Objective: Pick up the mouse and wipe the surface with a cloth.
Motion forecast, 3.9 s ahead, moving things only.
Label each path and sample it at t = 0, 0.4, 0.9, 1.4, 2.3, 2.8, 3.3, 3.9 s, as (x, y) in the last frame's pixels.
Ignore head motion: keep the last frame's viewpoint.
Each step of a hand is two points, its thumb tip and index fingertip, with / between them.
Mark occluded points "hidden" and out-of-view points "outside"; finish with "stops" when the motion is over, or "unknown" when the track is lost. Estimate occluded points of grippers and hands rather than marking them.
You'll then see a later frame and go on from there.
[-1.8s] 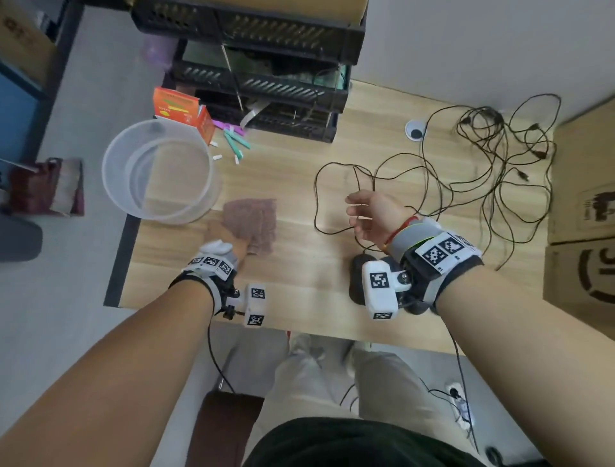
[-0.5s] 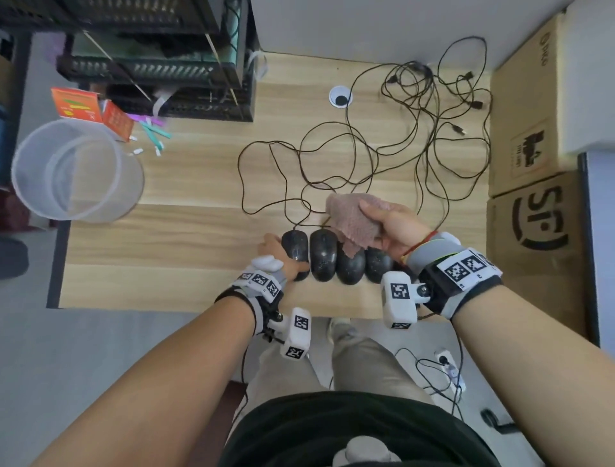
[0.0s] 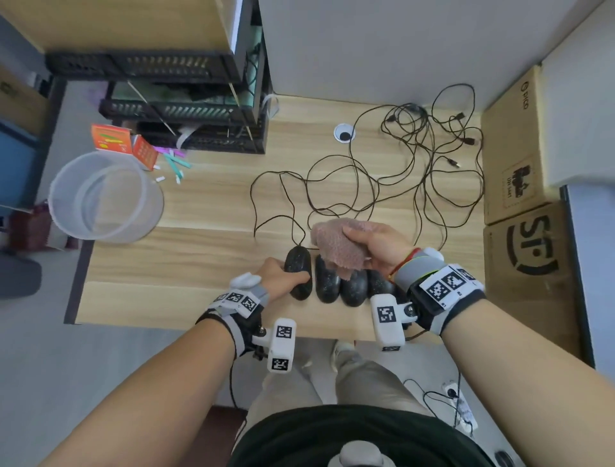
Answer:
pink cloth: (337, 245) (306, 215) (284, 206) (284, 205) (278, 207) (279, 196) (301, 180) (303, 172)
black wired mouse: (299, 272) (288, 243) (275, 240) (272, 230) (253, 184) (254, 185) (273, 205) (279, 205)
left hand: (312, 276)/(299, 280) (307, 223)/(301, 222) (246, 183)/(291, 203) (251, 164)/(286, 184) (217, 135)/(257, 147) (218, 127)/(261, 145) (248, 137)/(290, 159) (261, 127)/(304, 175)
right hand: (345, 229)/(341, 229) (303, 209)/(293, 212) (288, 214)/(274, 213) (277, 211)/(288, 206) (270, 208)/(288, 198) (271, 200)/(291, 187) (289, 166)/(304, 163) (284, 159)/(303, 159)

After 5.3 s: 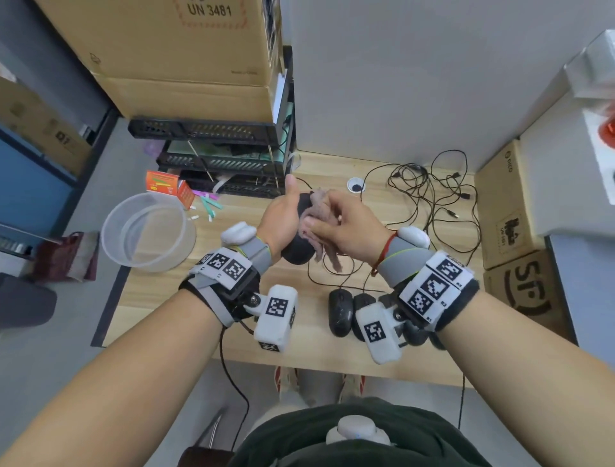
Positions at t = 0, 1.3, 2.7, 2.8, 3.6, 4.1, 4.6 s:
pink cloth: (319, 226) (322, 223) (335, 218) (337, 220) (323, 223) (323, 214) (297, 232)
black wired mouse: (301, 234) (302, 221) (311, 234) (314, 231) (304, 235) (306, 229) (293, 218)
left hand: (290, 173)/(309, 219) (284, 167)/(317, 202) (303, 182)/(342, 198) (306, 181)/(343, 206) (312, 194)/(331, 218) (298, 202)/(323, 211) (286, 183)/(307, 193)
right hand: (305, 220)/(319, 219) (316, 198)/(322, 203) (319, 185)/(323, 197) (324, 187)/(318, 195) (314, 204)/(309, 199) (318, 209)/(308, 219) (304, 254)/(299, 250)

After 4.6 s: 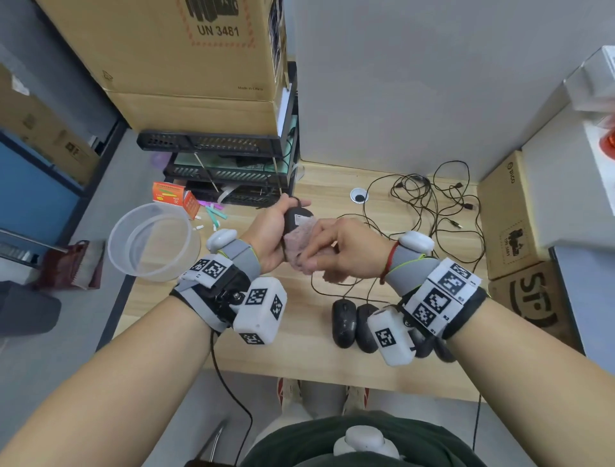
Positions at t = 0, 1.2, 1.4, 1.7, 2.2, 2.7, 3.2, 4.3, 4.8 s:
pink cloth: (300, 244) (306, 246) (318, 229) (308, 224) (304, 237) (325, 232) (318, 230) stops
black wired mouse: (296, 229) (297, 238) (303, 239) (309, 245) (295, 209) (314, 250) (308, 236) (298, 221) (299, 208)
left hand: (289, 194)/(311, 205) (296, 201)/(311, 206) (299, 199)/(314, 202) (299, 197)/(319, 204) (288, 180)/(310, 186) (303, 195)/(332, 212) (294, 183)/(330, 215) (279, 173)/(313, 208) (268, 160)/(307, 192)
right hand: (307, 265)/(302, 261) (308, 267)/(311, 262) (316, 246)/(319, 244) (307, 230)/(306, 228) (295, 229)/(305, 220) (304, 220)/(322, 212) (300, 253)/(325, 216) (298, 258)/(319, 212) (297, 253)/(322, 208)

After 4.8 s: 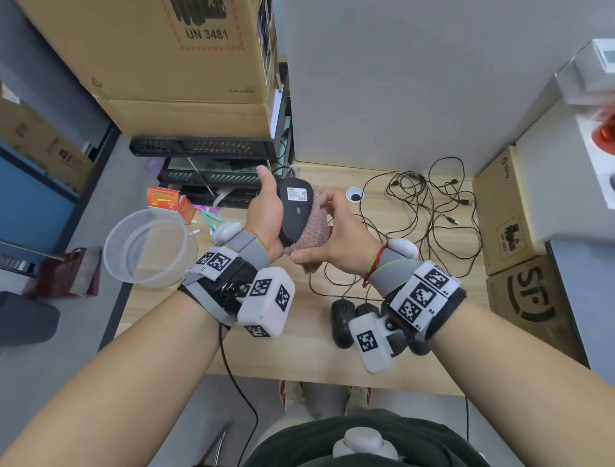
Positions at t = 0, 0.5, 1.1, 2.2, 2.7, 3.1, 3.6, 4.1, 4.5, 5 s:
pink cloth: (314, 228) (339, 220) (324, 227) (295, 244) (310, 253) (317, 250) (334, 216) (304, 248) (314, 250) (316, 229)
black wired mouse: (294, 210) (315, 236) (297, 242) (291, 246) (291, 244) (292, 241) (311, 244) (295, 250) (294, 262) (279, 266)
left hand: (261, 163)/(303, 194) (299, 179)/(330, 216) (306, 188)/(329, 227) (313, 195)/(315, 228) (300, 208)/(305, 216) (284, 203)/(303, 211) (293, 192)/(319, 217) (289, 210)/(307, 222) (303, 211)/(317, 229) (309, 227)/(301, 244)
right hand: (294, 256)/(317, 210) (325, 194)/(335, 200) (311, 225)/(312, 215) (300, 252)/(304, 250) (307, 247)/(310, 241) (313, 258)/(315, 244) (329, 210)/(326, 201) (306, 262)/(289, 254) (314, 252)/(301, 248) (321, 236)/(310, 216)

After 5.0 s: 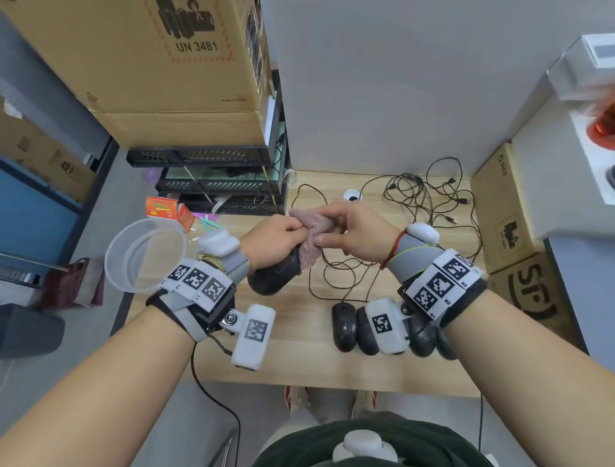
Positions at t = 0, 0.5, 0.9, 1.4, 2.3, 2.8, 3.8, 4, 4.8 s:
pink cloth: (310, 234) (334, 233) (396, 235) (322, 218) (389, 247) (350, 223) (351, 253) (365, 254) (373, 209)
black wired mouse: (275, 272) (263, 261) (231, 242) (277, 262) (248, 223) (276, 257) (292, 245) (286, 228) (280, 244)
black wired mouse: (344, 326) (344, 326) (344, 326) (344, 326) (344, 326) (344, 326) (342, 285) (345, 287) (326, 289)
left hand: (304, 232)/(296, 249) (294, 219)/(290, 241) (255, 198)/(257, 218) (316, 196)/(307, 238) (243, 165)/(265, 194) (295, 199)/(308, 234) (310, 197)/(316, 219) (297, 178)/(307, 199) (298, 192)/(301, 215)
right hand: (316, 241)/(304, 221) (343, 232)/(339, 231) (404, 236)/(402, 235) (326, 217)/(326, 217) (392, 243)/(394, 245) (351, 222)/(359, 228) (350, 252)/(355, 253) (366, 258)/(370, 254) (368, 213)/(357, 209)

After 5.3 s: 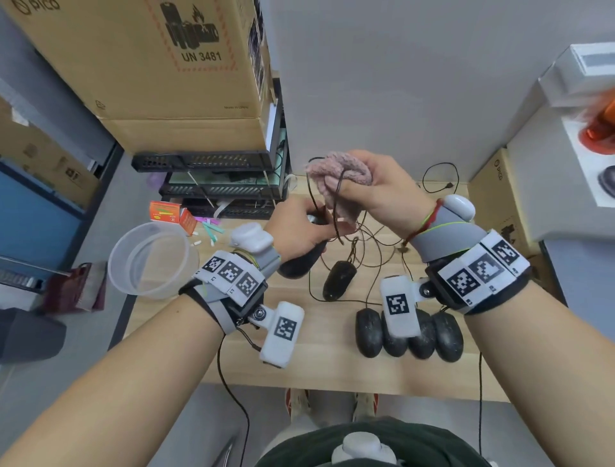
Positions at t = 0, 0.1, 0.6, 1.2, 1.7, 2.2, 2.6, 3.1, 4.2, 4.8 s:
pink cloth: (338, 179) (332, 182) (363, 219) (321, 220) (323, 179) (396, 181) (330, 180) (314, 215) (359, 190) (325, 211)
black wired mouse: (303, 254) (305, 252) (271, 218) (269, 196) (258, 212) (252, 223) (271, 235) (277, 245) (254, 248) (289, 255)
left hand: (352, 226)/(332, 232) (337, 216)/(331, 227) (287, 163)/(288, 188) (272, 134)/(278, 160) (259, 156)/(265, 179) (258, 170)/(264, 193) (293, 188)/(290, 211) (302, 188)/(299, 216) (274, 199)/(271, 221) (312, 215)/(309, 228)
right hand: (327, 182)/(322, 176) (320, 187)/(320, 181) (351, 227)/(353, 205) (307, 219)/(304, 207) (316, 170)/(315, 157) (393, 180)/(388, 177) (328, 191)/(342, 161) (307, 218)/(309, 207) (358, 194)/(362, 190) (322, 213)/(318, 208)

